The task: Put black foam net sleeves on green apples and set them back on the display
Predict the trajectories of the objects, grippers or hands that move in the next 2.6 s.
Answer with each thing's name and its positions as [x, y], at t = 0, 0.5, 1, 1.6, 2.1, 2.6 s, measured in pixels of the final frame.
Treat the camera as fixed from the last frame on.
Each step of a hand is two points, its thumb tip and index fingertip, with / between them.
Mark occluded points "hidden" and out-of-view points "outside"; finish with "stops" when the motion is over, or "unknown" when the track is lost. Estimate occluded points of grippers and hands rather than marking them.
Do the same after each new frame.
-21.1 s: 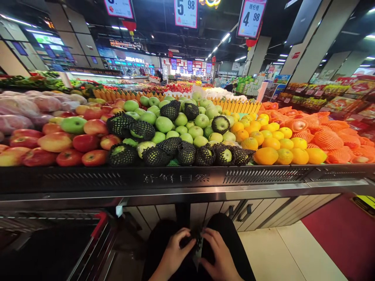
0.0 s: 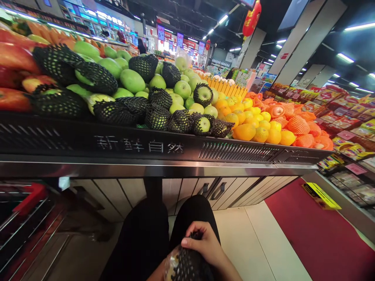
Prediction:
yellow-green apple: hidden hidden [163, 250] [170, 246] [174, 258] [179, 249]
black foam net sleeve: [189, 264] [173, 260] [162, 250] [169, 244] [173, 256] [175, 250]
right hand: [179, 246]/[186, 242] [183, 242]/[185, 237] outside/[181, 255] [188, 254]/[177, 247] outside/[174, 252] [179, 274]/[185, 229]

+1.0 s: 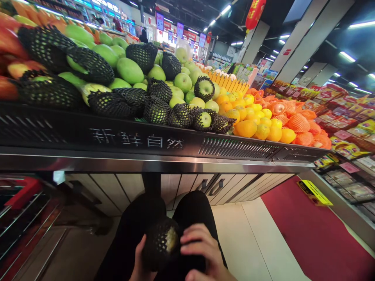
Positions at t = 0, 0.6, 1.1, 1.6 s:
yellow-green apple: [162, 244] [169, 240] [173, 252] [178, 243]
black foam net sleeve: [161, 244] [168, 238] [172, 250] [174, 245]
left hand: [147, 231]/[164, 236] [155, 234]/[166, 234] [170, 244]/[171, 243] [160, 236]/[171, 239]
right hand: outside/[180, 250] [187, 248]/[176, 241] [181, 276]/[173, 246] [178, 267]/[185, 225]

